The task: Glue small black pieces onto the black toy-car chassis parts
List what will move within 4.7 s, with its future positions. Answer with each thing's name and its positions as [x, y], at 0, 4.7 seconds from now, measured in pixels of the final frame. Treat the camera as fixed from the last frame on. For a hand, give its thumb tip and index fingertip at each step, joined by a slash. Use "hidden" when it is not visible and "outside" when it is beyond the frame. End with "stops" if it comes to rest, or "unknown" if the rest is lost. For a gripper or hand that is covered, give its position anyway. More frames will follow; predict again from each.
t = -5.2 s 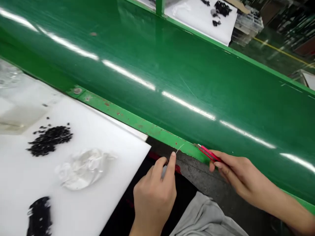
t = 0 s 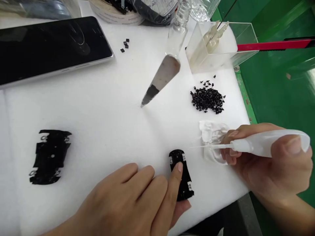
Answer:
white glue bottle: [268, 144] [293, 152]
black toy-car chassis: [181, 174] [188, 183]
left hand: [178, 193]/[183, 168] outside
right hand: [285, 141]/[237, 141] [268, 150]/[248, 133]

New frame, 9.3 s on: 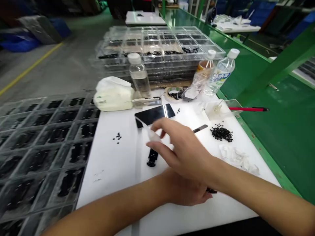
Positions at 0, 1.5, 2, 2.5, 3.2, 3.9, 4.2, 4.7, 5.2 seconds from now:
white glue bottle: [153, 136] [141, 137] [141, 137] [141, 137] hidden hidden hidden hidden hidden
metal tweezers: [199, 129] [263, 145] [253, 144] [265, 156] [243, 170] [240, 167] [239, 167] [238, 166] [237, 167]
small black plastic piece: hidden hidden hidden [231, 148] [211, 164] [210, 161] [210, 161] [210, 160] hidden
right hand: [151, 144]/[153, 137] [232, 144]/[232, 137] [229, 145]/[228, 137] [239, 156]/[236, 149] [219, 166]/[217, 164] [221, 162]/[217, 161] [220, 162]/[216, 162] [219, 162]/[215, 159] [219, 164]/[214, 157]

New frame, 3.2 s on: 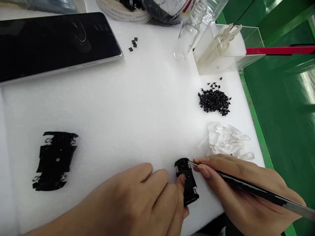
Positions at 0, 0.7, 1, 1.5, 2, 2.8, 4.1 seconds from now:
metal tweezers: [253, 189] [254, 189] [254, 189] [255, 190] [255, 198] [255, 192] [256, 193]
right hand: [202, 167]/[201, 167] [209, 164]/[202, 165] [207, 164]/[200, 167] [205, 163]/[200, 163] [205, 168]/[200, 164] [204, 165]/[201, 164] [204, 162]/[200, 165]

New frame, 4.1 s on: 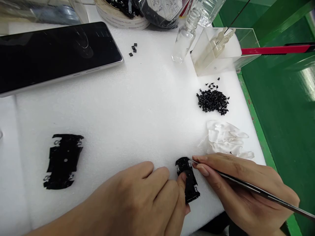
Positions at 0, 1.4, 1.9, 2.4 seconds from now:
right hand: [203, 160]/[200, 162] [208, 163]/[202, 165] [206, 166]/[201, 166] [207, 163]/[202, 163]

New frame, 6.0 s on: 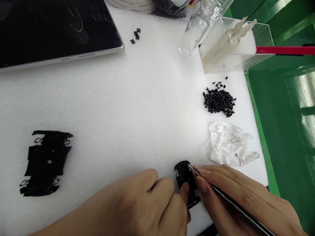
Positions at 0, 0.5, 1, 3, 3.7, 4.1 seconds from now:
metal tweezers: [235, 205] [235, 206] [238, 206] [264, 197] [246, 199] [246, 199]
black toy-car chassis: [187, 184] [187, 184] [187, 184] [187, 179] [184, 176] [184, 176]
left hand: [181, 199]/[175, 203] [180, 200]/[176, 201] [179, 200]/[174, 201] [177, 208]/[192, 184] [189, 221]/[192, 199] [179, 200]/[186, 187]
right hand: [207, 188]/[199, 181] [204, 182]/[197, 179] [208, 178]/[202, 179] [214, 168]/[213, 162] [208, 171]/[203, 167] [209, 170]/[206, 167]

